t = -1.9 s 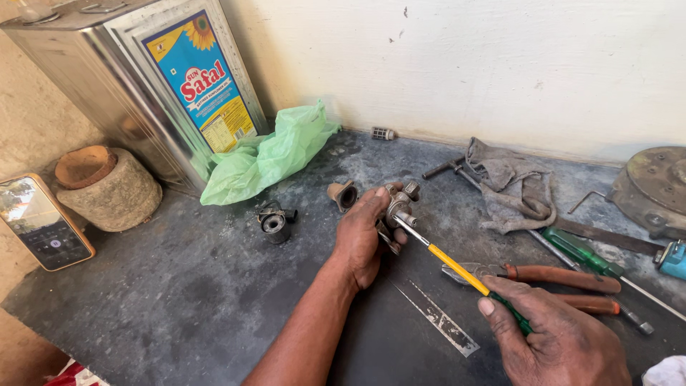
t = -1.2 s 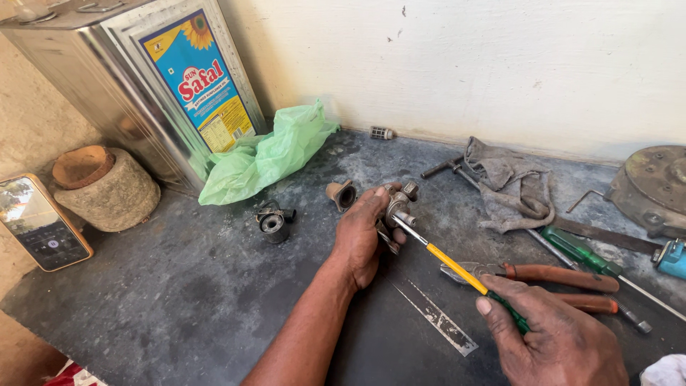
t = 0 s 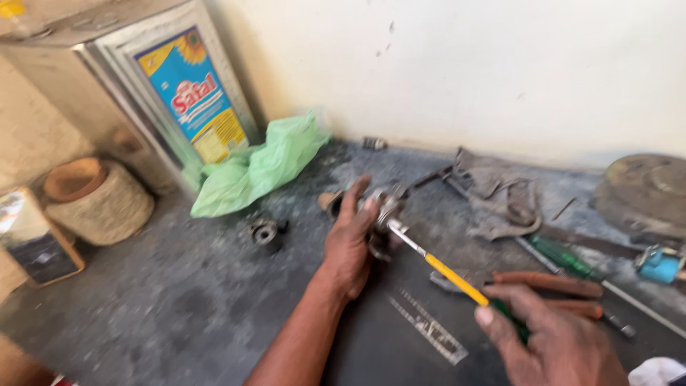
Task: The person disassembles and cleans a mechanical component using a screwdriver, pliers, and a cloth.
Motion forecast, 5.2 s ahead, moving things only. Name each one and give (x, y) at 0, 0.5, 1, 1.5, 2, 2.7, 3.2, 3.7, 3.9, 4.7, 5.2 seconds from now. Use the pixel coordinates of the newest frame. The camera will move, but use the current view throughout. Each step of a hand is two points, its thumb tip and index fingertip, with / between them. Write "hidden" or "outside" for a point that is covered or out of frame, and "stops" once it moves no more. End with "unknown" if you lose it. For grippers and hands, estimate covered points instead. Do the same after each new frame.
small metal pump body: (386, 216) (378, 221) (386, 223) (389, 224) (390, 224) (387, 227) (365, 211) (377, 216) (377, 215) (376, 216) (388, 230)
yellow-shaft screwdriver with green handle: (466, 287) (475, 280) (466, 278) (470, 283) (470, 287) (466, 291) (482, 293) (404, 323) stops
grey rag: (499, 195) (499, 195) (499, 195) (499, 195) (499, 195) (499, 195) (499, 195) (499, 195) (499, 195) (488, 176) (405, 207)
left hand: (371, 201)/(370, 179) (362, 191)/(385, 197) (373, 195)/(392, 195) (377, 195)/(389, 197) (383, 197)/(388, 200) (386, 201)/(387, 205) (349, 185)/(353, 185) (360, 191)/(376, 193) (354, 192)/(373, 191) (352, 190)/(370, 188) (372, 197)/(378, 182)
right hand: (493, 315)/(500, 307) (506, 320)/(510, 289) (498, 315)/(504, 293) (498, 314)/(505, 298) (492, 318)/(507, 297) (480, 310)/(484, 312) (501, 318)/(504, 305) (513, 278)/(517, 270) (549, 277)/(559, 270) (496, 224)/(504, 203) (386, 246)/(384, 233)

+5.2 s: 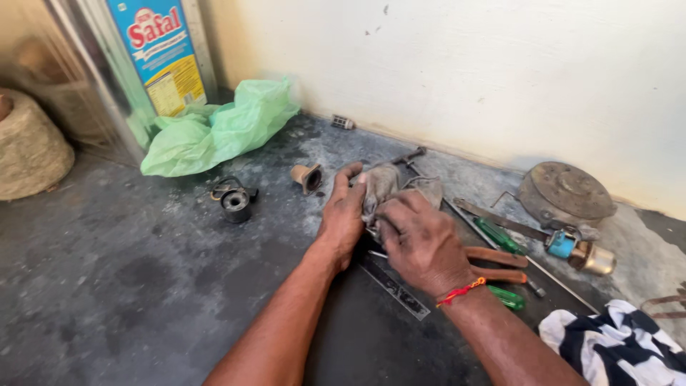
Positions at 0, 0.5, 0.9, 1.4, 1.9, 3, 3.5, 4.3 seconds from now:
small metal pump body: (370, 209) (373, 204) (348, 184) (350, 184) (336, 181) (324, 175) (351, 196) (408, 213)
yellow-shaft screwdriver with green handle: (488, 291) (488, 291) (472, 302) (500, 308) (517, 311) stops
grey rag: (394, 189) (391, 224) (386, 220) (424, 231) (462, 197) (430, 161) (419, 238) (419, 251)
red-handled pliers: (482, 263) (482, 263) (482, 263) (521, 275) hidden hidden (529, 288) (529, 288)
broken hacksaw blade: (394, 288) (394, 288) (375, 296) (392, 275) (420, 240) (420, 240) hidden hidden
navy and white striped cloth: (613, 345) (613, 345) (613, 345) (630, 356) (607, 328) stops
left hand: (364, 176)/(361, 164) (365, 179)/(366, 166) (327, 156)/(332, 146) (331, 160)/(337, 150) (310, 157)/(335, 150) (300, 153)/(331, 147) (333, 164)/(362, 169) (411, 198)/(407, 187)
right hand: (384, 221)/(383, 209) (389, 208)/(380, 211) (389, 231)/(395, 227) (422, 257)/(424, 250) (492, 169)/(489, 169) (441, 202)/(424, 167) (430, 268)/(425, 241) (416, 231)/(414, 236)

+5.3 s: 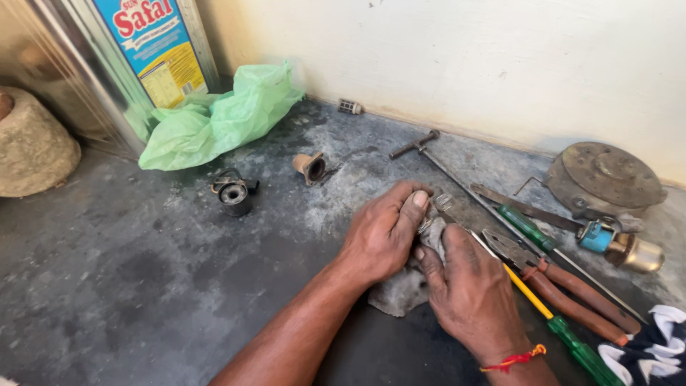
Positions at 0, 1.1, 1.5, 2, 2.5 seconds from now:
small metal pump body: (431, 216) (406, 219) (412, 241) (412, 230) (418, 233)
grey rag: (413, 273) (526, 245) stops
left hand: (426, 196)/(433, 191) (401, 182)/(431, 209) (417, 198)/(425, 232) (408, 179)/(406, 231) (424, 200)/(405, 227)
right hand: (426, 250)/(443, 247) (433, 270)/(465, 197) (417, 281)/(438, 213) (410, 268)/(435, 215) (411, 262)/(437, 218)

